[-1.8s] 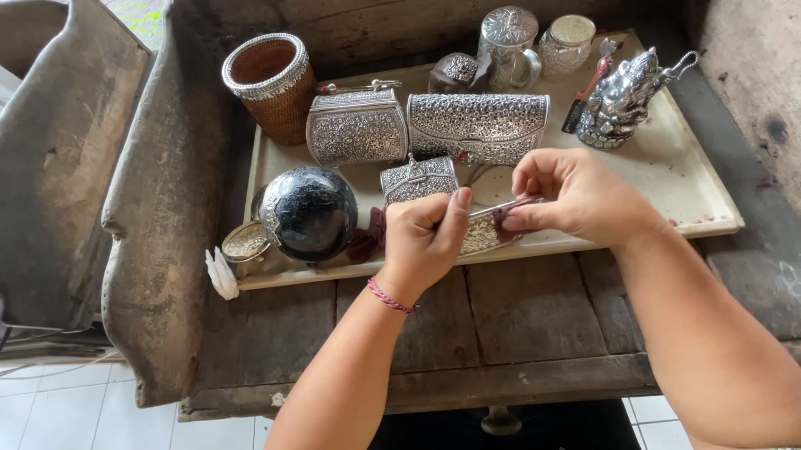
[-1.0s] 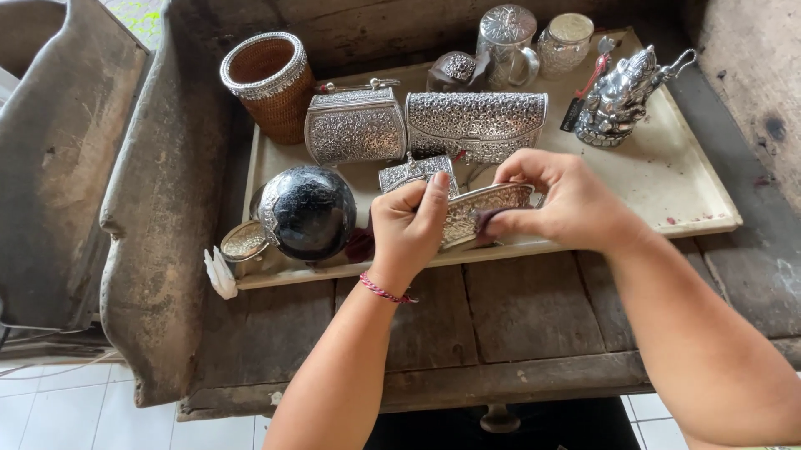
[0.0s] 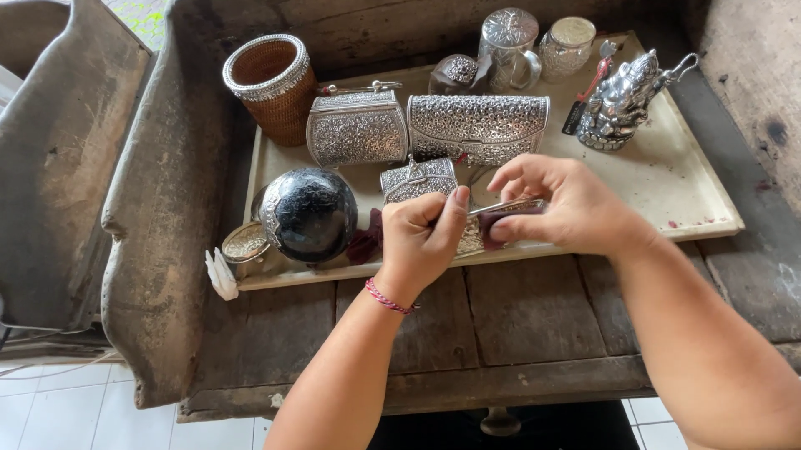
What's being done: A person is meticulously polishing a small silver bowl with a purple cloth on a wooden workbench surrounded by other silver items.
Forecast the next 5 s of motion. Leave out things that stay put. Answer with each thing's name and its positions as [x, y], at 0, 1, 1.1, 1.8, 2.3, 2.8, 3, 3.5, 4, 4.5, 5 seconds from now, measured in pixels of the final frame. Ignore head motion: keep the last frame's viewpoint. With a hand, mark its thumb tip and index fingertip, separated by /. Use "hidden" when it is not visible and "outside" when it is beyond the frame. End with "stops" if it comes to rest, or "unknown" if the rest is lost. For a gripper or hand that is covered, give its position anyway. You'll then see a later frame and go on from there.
small embossed silver bowl: [486, 226] [485, 220] [481, 218] [474, 212] [472, 209] [472, 210] [479, 212] [486, 218] [488, 230] [486, 229] [492, 222]
purple polishing cloth: [498, 228] [486, 233] [490, 223] [510, 201] [485, 214] [474, 231] [510, 199] [509, 208] [515, 205] [532, 206] [515, 201]
left hand: [460, 189]/[438, 241] [447, 183]/[431, 234] [442, 181]/[429, 233] [428, 170]/[423, 220] [412, 172]/[434, 200] [423, 176]/[440, 202] [425, 178]/[442, 202] [441, 179]/[443, 222] [461, 199]/[447, 243] [445, 195]/[430, 239] [465, 198]/[455, 228]
right hand: [496, 232]/[490, 190] [466, 245]/[483, 203] [479, 237]/[485, 195] [504, 212]/[501, 164] [470, 230]/[477, 152] [455, 261]/[473, 141] [495, 220]/[499, 139] [484, 233]/[490, 165] [503, 219]/[522, 218] [513, 226]/[517, 211] [490, 204]/[500, 188]

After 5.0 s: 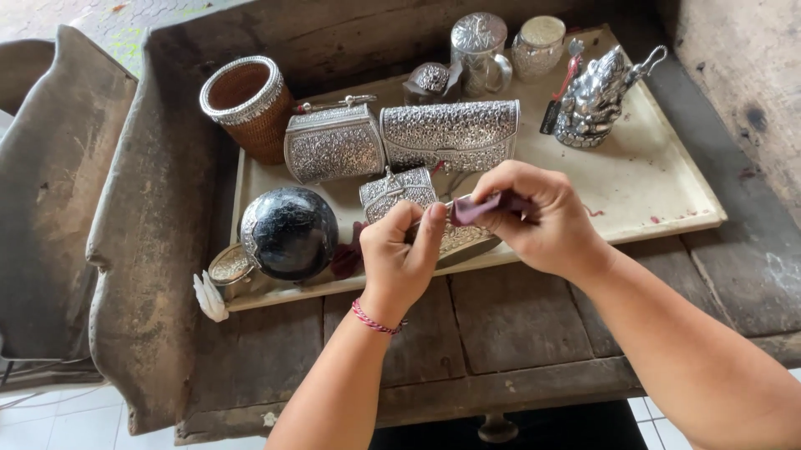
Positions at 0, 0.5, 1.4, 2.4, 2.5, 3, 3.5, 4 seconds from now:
purple polishing cloth: [482, 209] [477, 221] [472, 230] [484, 207] [477, 219] [479, 219] [497, 197] [499, 220]
left hand: [435, 207]/[430, 237] [426, 200]/[421, 237] [446, 206]/[436, 239] [426, 199]/[422, 237] [439, 203]/[428, 241] [437, 201]/[427, 240] [420, 194]/[419, 235] [436, 200]/[426, 241]
right hand: [458, 212]/[466, 196] [450, 220]/[456, 213] [450, 237]/[466, 216] [480, 210]/[478, 195] [478, 221]/[483, 197] [483, 222]/[479, 187] [496, 198]/[492, 160] [492, 219]/[485, 194]

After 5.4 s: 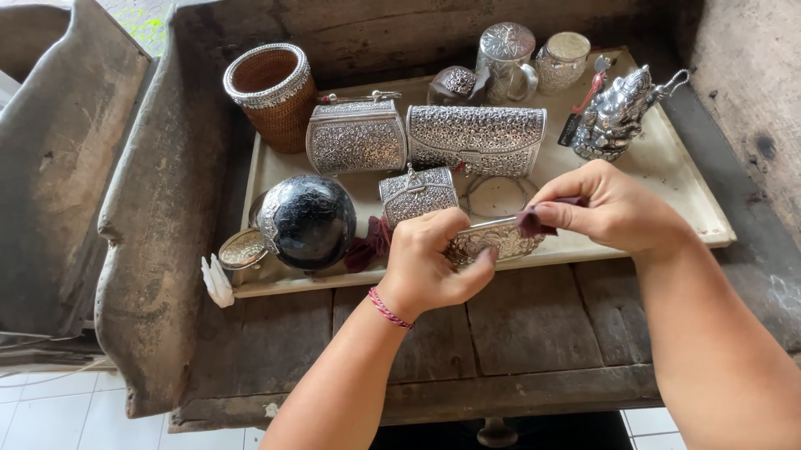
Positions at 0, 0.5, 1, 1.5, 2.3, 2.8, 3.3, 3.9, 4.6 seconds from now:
small embossed silver bowl: [491, 241] [498, 248] [488, 244] [498, 235] [486, 232] [481, 226] [473, 213] stops
purple polishing cloth: [536, 220] [541, 234] [509, 227] [501, 243] [529, 232] [519, 224] [482, 241] [478, 236] [493, 214]
left hand: [488, 251]/[457, 248] [510, 263]/[478, 250] [500, 241]/[470, 248] [472, 207]/[454, 246] [452, 196]/[440, 243] [432, 186]/[437, 237] [412, 181]/[408, 235] stops
right hand: [535, 217]/[521, 227] [547, 237]/[525, 237] [512, 232]/[495, 226] [486, 255]/[484, 234] [520, 243]/[506, 216] [509, 237]/[494, 182] [461, 262]/[491, 148] [463, 254]/[496, 147] [481, 224]/[495, 157]

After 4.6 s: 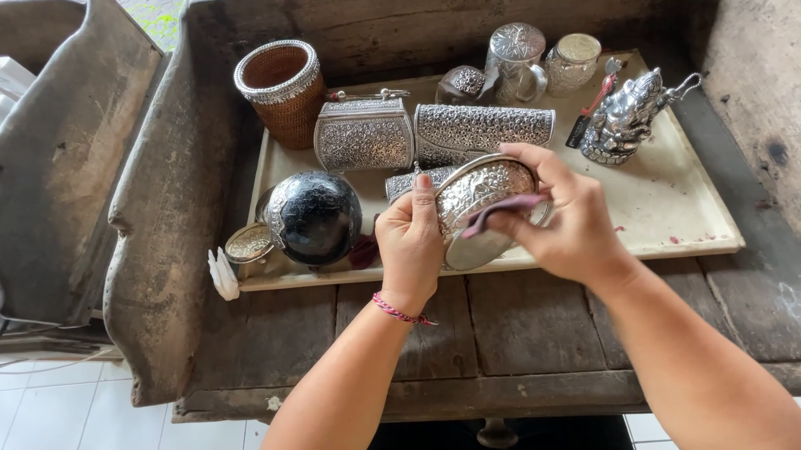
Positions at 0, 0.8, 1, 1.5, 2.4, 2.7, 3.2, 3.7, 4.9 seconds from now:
small embossed silver bowl: [484, 211] [495, 234] [499, 238] [489, 237] [496, 237] [488, 231] [492, 241] [498, 253] [479, 224]
purple polishing cloth: [498, 212] [555, 217] [528, 215] [536, 215] [530, 219] [535, 236] [530, 242] [533, 242] [513, 219]
left hand: [422, 181]/[417, 232] [444, 195]/[429, 246] [454, 197]/[455, 251] [448, 196]/[446, 245] [469, 213]/[465, 234] [457, 199]/[446, 243] [471, 211]/[449, 252] [466, 227]/[456, 267] [491, 230]/[445, 230]
right hand: [486, 222]/[501, 155] [550, 227]/[527, 193] [503, 230]/[516, 214] [517, 227]/[512, 219] [514, 229]/[506, 218] [521, 258]/[507, 223] [512, 265]/[492, 242] [507, 260]/[513, 259] [526, 205]/[535, 217]

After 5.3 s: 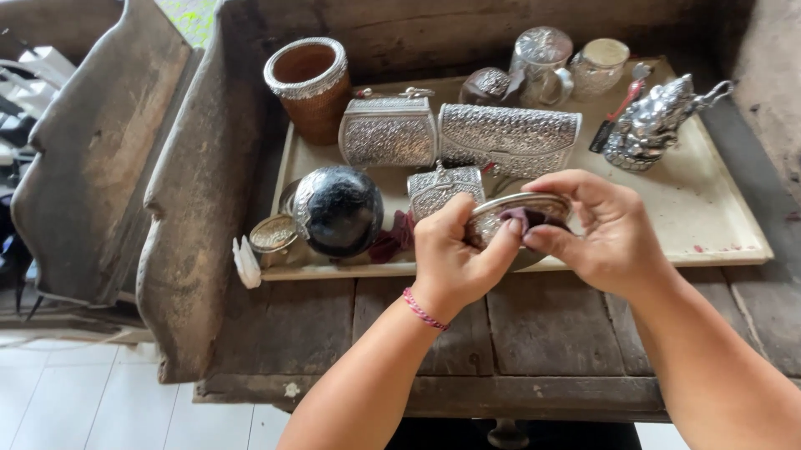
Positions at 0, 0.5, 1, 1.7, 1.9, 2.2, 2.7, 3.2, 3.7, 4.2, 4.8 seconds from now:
small embossed silver bowl: [513, 226] [516, 236] [511, 239] [517, 243] [524, 238] [517, 231] [516, 237] [519, 243] [538, 252] [536, 248] [518, 230]
purple polishing cloth: [526, 221] [540, 232] [542, 235] [542, 241] [528, 251] [544, 235] [553, 232] [548, 235] [561, 248] [572, 243] [553, 229]
left hand: [515, 222]/[469, 243] [506, 231]/[471, 239] [526, 261]/[460, 243] [512, 236]/[476, 253] [509, 223]/[471, 248] [496, 213]/[463, 242] [484, 214]/[465, 249] [486, 215]/[472, 256] [536, 249]/[492, 262] [510, 234]/[498, 257] [475, 212]/[470, 239]
right hand: [528, 239]/[529, 193] [530, 243]/[550, 222] [539, 240]/[545, 222] [544, 255]/[542, 238] [526, 265]/[540, 232] [540, 248]/[525, 200] [558, 235]/[538, 208] [551, 243]/[538, 221] [544, 269]/[525, 218] [573, 249]/[543, 222] [551, 240]/[544, 201]

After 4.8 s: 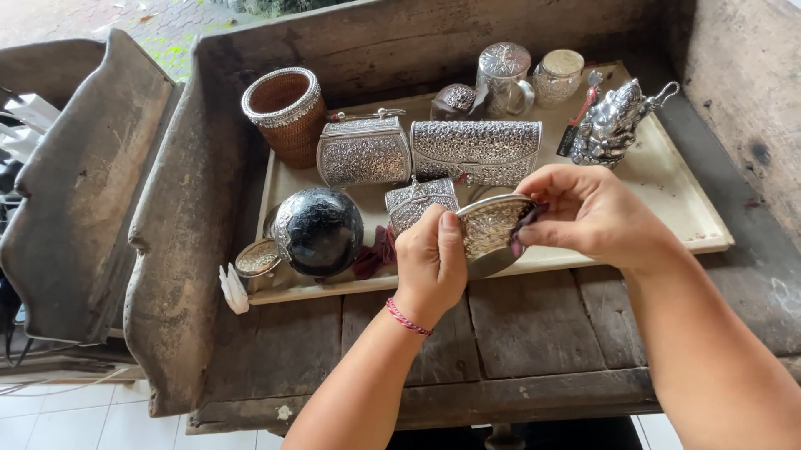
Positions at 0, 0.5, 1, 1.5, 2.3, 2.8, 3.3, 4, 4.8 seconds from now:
small embossed silver bowl: [491, 234] [487, 237] [489, 247] [482, 245] [484, 250] [482, 247] [480, 248] [470, 234] [478, 248]
purple polishing cloth: [524, 230] [515, 235] [534, 239] [531, 231] [514, 243] [517, 237] [520, 234] [504, 225] [511, 233]
left hand: [447, 220]/[446, 246] [441, 223]/[450, 251] [445, 229]/[449, 258] [430, 224]/[438, 253] [445, 220]/[437, 256] [433, 216]/[432, 260] [438, 215]/[433, 262] [417, 207]/[429, 251] [434, 216]/[435, 263]
right hand: [523, 241]/[514, 204] [502, 252]/[503, 217] [518, 252]/[511, 231] [524, 245]/[514, 231] [517, 252]/[523, 235] [512, 242]/[531, 225] [509, 255]/[508, 214] [492, 246]/[493, 164] [505, 252]/[491, 165]

